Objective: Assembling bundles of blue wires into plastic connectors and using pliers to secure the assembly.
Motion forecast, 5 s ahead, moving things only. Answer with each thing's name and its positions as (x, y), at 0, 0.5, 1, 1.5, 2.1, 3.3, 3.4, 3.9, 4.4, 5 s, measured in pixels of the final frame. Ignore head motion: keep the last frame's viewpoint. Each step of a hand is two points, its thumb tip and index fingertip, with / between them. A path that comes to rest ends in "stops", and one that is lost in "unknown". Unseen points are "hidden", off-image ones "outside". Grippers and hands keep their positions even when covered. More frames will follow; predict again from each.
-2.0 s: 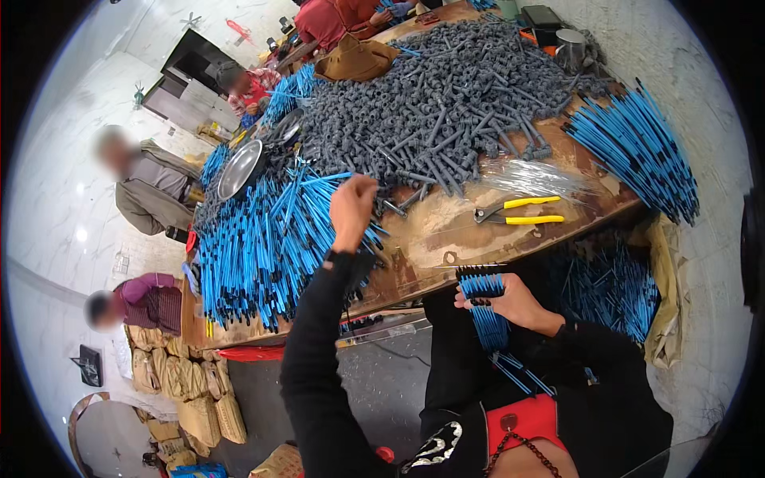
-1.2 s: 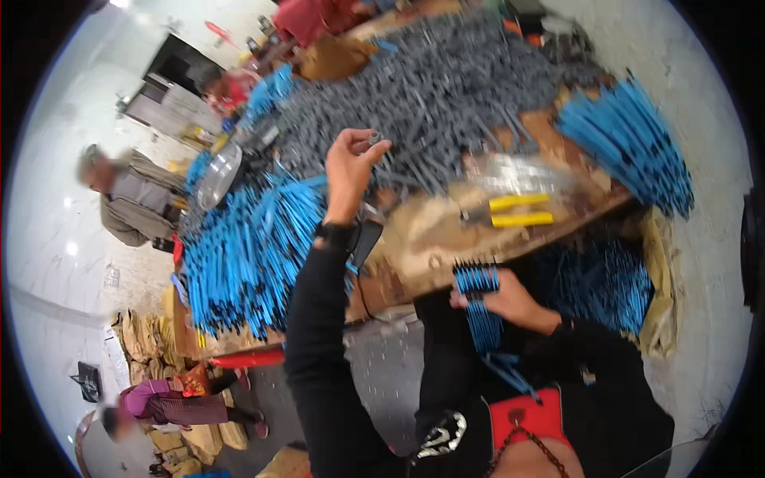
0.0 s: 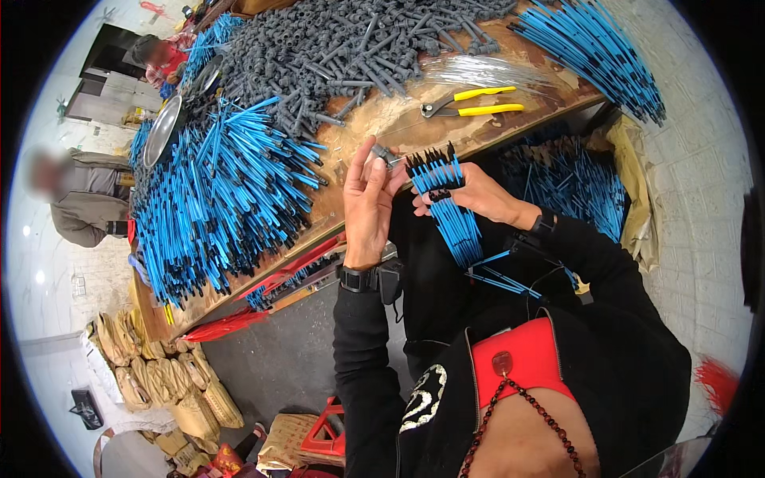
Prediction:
bundle of blue ribs with black tips: (448, 208) (449, 207) (447, 206) (446, 207) (446, 208) (438, 215) (441, 219) (443, 230) (450, 242) (447, 249)
gray plastic connector: (384, 155) (391, 156) (392, 156) (392, 157) (393, 158) (383, 163) (384, 168) (389, 183) (401, 192) (390, 206)
left hand: (378, 162)/(373, 140) (385, 164)/(380, 140) (382, 166)/(386, 148) (403, 172)/(381, 151) (396, 168)/(379, 151) (381, 175)/(378, 155) (380, 178)/(381, 156) (383, 195)/(393, 170) (395, 202)/(389, 180) (399, 214)/(390, 202)
right hand: (435, 199)/(420, 189) (436, 198)/(417, 186) (431, 198)/(414, 186) (427, 198)/(417, 194) (437, 189)/(440, 172) (424, 183)/(417, 183) (426, 191)/(416, 190) (429, 209)/(419, 205) (438, 228)/(433, 226) (432, 234)/(438, 225)

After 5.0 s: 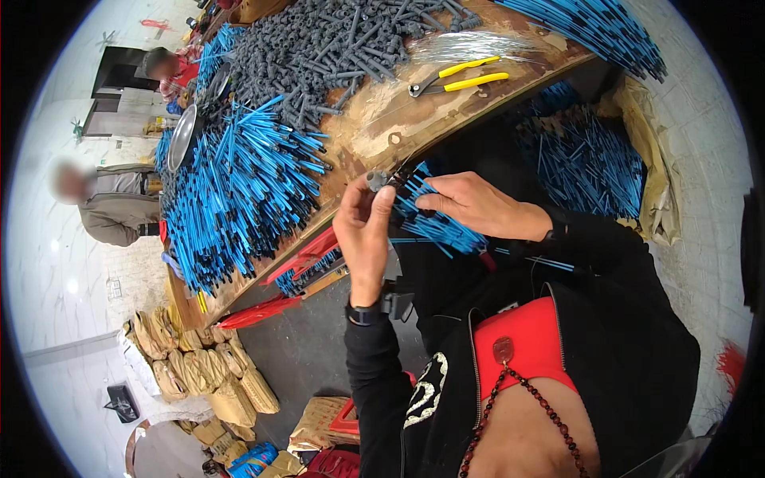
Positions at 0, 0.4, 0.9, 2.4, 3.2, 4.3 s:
bundle of blue ribs with black tips: (438, 219) (444, 235) (448, 238) (416, 284) (420, 267) (428, 298)
gray plastic connector: (379, 182) (399, 189) (395, 189) (365, 268) (363, 248) (390, 275)
yellow-handled pliers: (454, 78) (454, 78) (454, 78) (454, 78) (449, 81) (429, 214)
left hand: (387, 188)/(380, 178) (406, 198)/(413, 183) (408, 194)/(405, 178) (395, 266)/(387, 257) (389, 238)/(387, 238) (418, 271)/(405, 272)
right hand: (420, 205)/(430, 197) (427, 223)/(435, 219) (433, 219)/(439, 217) (412, 273)/(414, 265) (455, 92)/(449, 71) (454, 208)/(393, 218)

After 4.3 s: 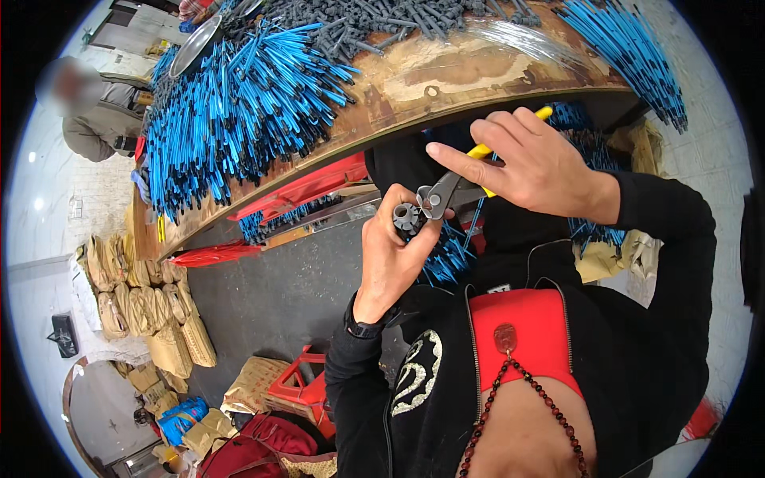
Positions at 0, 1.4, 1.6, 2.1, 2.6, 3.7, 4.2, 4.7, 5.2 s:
bundle of blue ribs with black tips: (442, 251) (441, 241) (444, 243) (450, 243) (431, 240) (437, 240) (439, 248) (439, 251) (434, 242)
gray plastic connector: (406, 216) (401, 202) (408, 213) (416, 212) (378, 216) (391, 211) (398, 218) (398, 216) (390, 207)
yellow-handled pliers: (476, 158) (480, 174) (486, 208) (497, 190) (484, 192) (468, 203) (483, 222) (485, 216) (467, 175)
left hand: (438, 219)/(424, 217) (437, 212)/(423, 184) (441, 222)/(432, 198) (451, 226)/(438, 210) (429, 215)/(413, 202) (433, 219)/(424, 198) (443, 233)/(427, 188) (456, 243)/(442, 194) (450, 233)/(428, 187)
right hand: (495, 163)/(440, 149) (481, 193)/(487, 163) (477, 207)/(512, 243) (494, 200)/(530, 216) (488, 206)/(483, 203) (485, 218)/(454, 190) (507, 260)/(482, 231) (502, 249)/(492, 217) (477, 207)/(472, 161)

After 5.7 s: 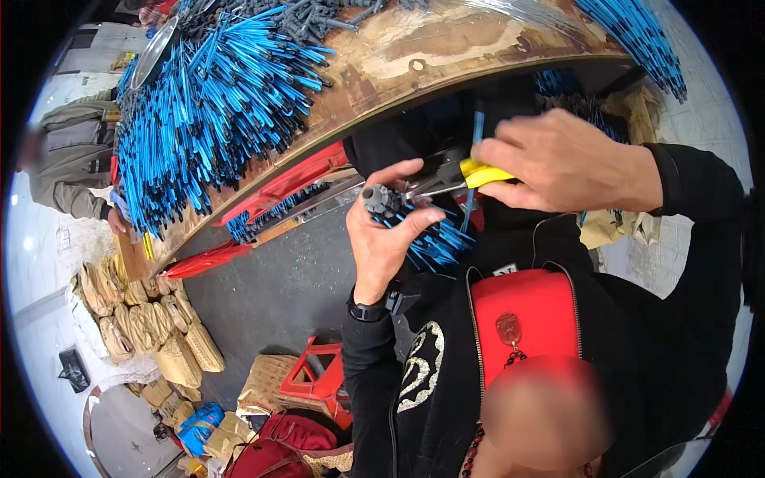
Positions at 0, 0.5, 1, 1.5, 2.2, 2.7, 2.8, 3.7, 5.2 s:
bundle of blue ribs with black tips: (435, 239) (443, 246) (449, 250) (440, 245) (392, 181) (429, 205) (443, 240) (474, 266) (464, 250)
gray plastic connector: (378, 200) (388, 217) (397, 224) (383, 220) hidden hidden hidden hidden hidden
yellow-handled pliers: (473, 178) (485, 201) (499, 209) (480, 202) (518, 27) stops
left hand: (449, 222)/(418, 173) (455, 228)/(427, 188) (460, 241)/(434, 214) (440, 223)/(419, 208) (276, 200)/(287, 193) (383, 194)/(395, 179) (410, 233)/(416, 211) (462, 270)/(453, 253) (455, 250)/(448, 239)
right hand: (492, 200)/(480, 149) (493, 206)/(505, 177) (506, 231)/(539, 235) (498, 228)/(509, 189) (460, 194)/(416, 110) (451, 206)/(438, 174) (457, 232)/(448, 209) (484, 263)/(474, 243) (472, 243)/(466, 224)

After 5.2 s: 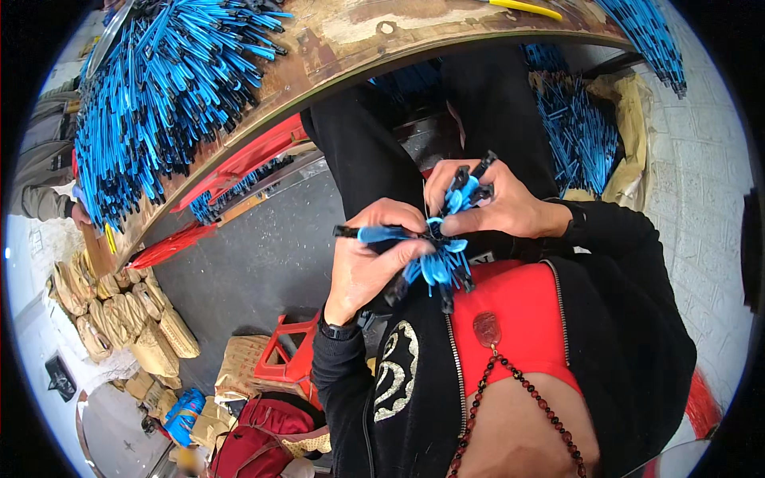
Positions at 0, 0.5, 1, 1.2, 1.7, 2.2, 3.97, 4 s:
bundle of blue ribs with black tips: (435, 241) (415, 243) (412, 241) (409, 244) (387, 242) (379, 250) (393, 247) (393, 247)
left hand: (425, 240)/(417, 228) (406, 257)/(396, 208) (408, 266)/(400, 213) (410, 270)/(403, 217) (379, 275)/(375, 226) (356, 283)/(364, 241) (385, 264)/(391, 215) (384, 262)/(389, 214)
right hand: (445, 235)/(438, 212) (423, 242)/(414, 213) (438, 249)/(400, 187) (436, 225)/(386, 175) (416, 204)/(375, 165) (421, 220)/(405, 212) (438, 208)/(430, 195) (437, 208)/(430, 195)

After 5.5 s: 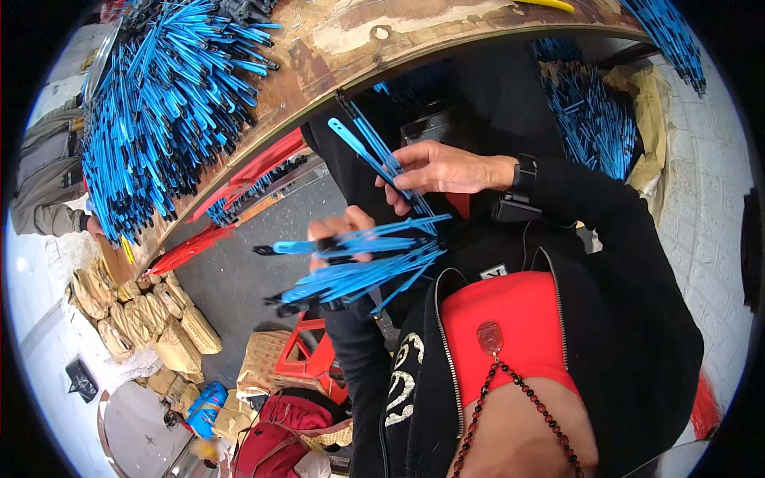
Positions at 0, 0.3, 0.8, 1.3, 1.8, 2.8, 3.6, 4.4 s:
bundle of blue ribs with black tips: (365, 253) (362, 286) (360, 300) (383, 295) (383, 293) (398, 262) (435, 272) (436, 276)
left hand: (323, 268)/(335, 245) (301, 304)/(316, 308) (331, 312)/(348, 306) (356, 312)/(370, 288) (355, 305)/(367, 282) (390, 272)/(377, 246) (415, 262)/(416, 256) (409, 276)/(417, 258)
right hand: (402, 188)/(380, 186) (397, 210)/(393, 206) (404, 238)/(404, 231) (412, 246)/(406, 236) (411, 250)/(405, 237) (399, 241)/(395, 234) (439, 271)/(430, 265) (445, 252)/(440, 248)

